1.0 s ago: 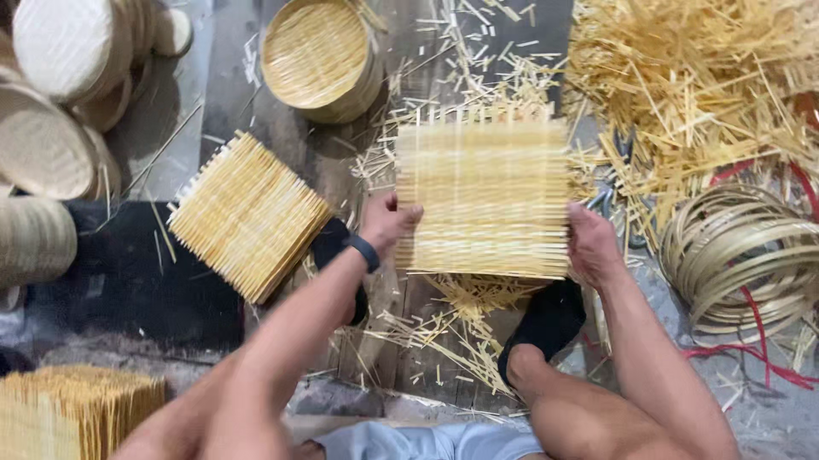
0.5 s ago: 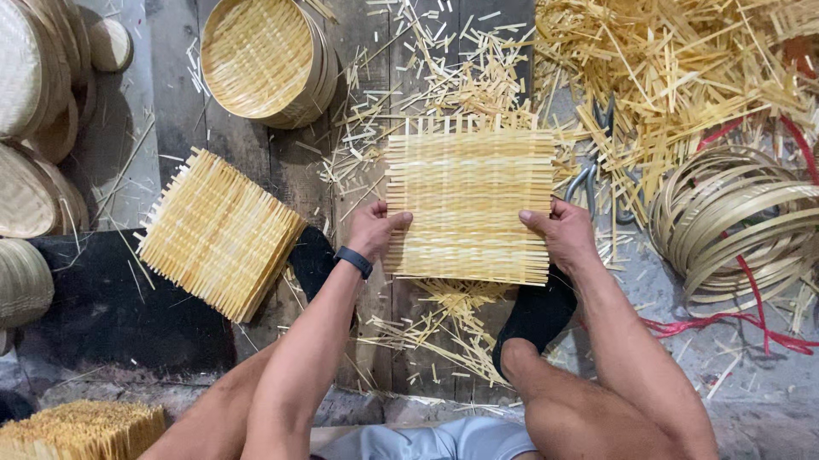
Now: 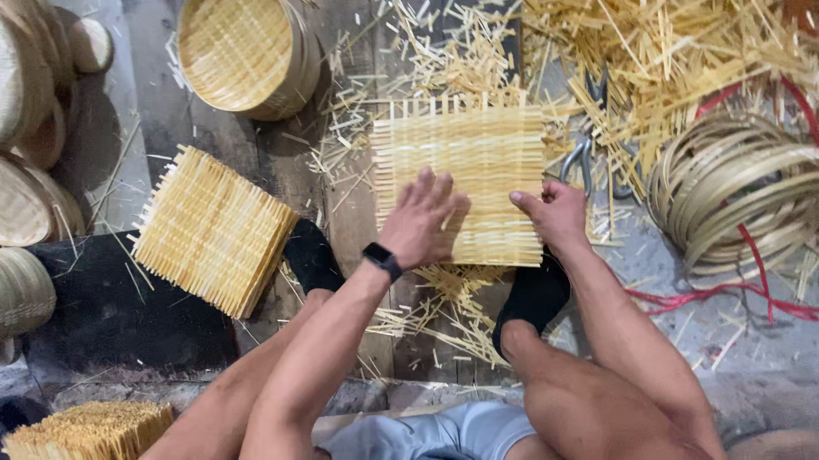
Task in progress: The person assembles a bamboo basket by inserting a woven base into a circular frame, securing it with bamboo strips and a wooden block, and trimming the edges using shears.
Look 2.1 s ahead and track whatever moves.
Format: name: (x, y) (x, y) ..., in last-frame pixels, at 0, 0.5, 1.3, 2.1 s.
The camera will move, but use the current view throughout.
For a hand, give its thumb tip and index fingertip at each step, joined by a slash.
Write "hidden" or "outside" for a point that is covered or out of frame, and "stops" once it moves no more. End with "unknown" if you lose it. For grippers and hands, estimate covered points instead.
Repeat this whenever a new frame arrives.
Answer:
red plastic string: (755, 293) (755, 293) (692, 342) outside
single thin bamboo hoop: hidden hidden (727, 327) (815, 296)
left hand: (440, 238)/(447, 180) (446, 257)/(463, 207) (442, 264)/(459, 211) (441, 266)/(456, 209)
right hand: (514, 197)/(523, 198) (664, 216)/(674, 220) (766, 332)/(771, 316) outside

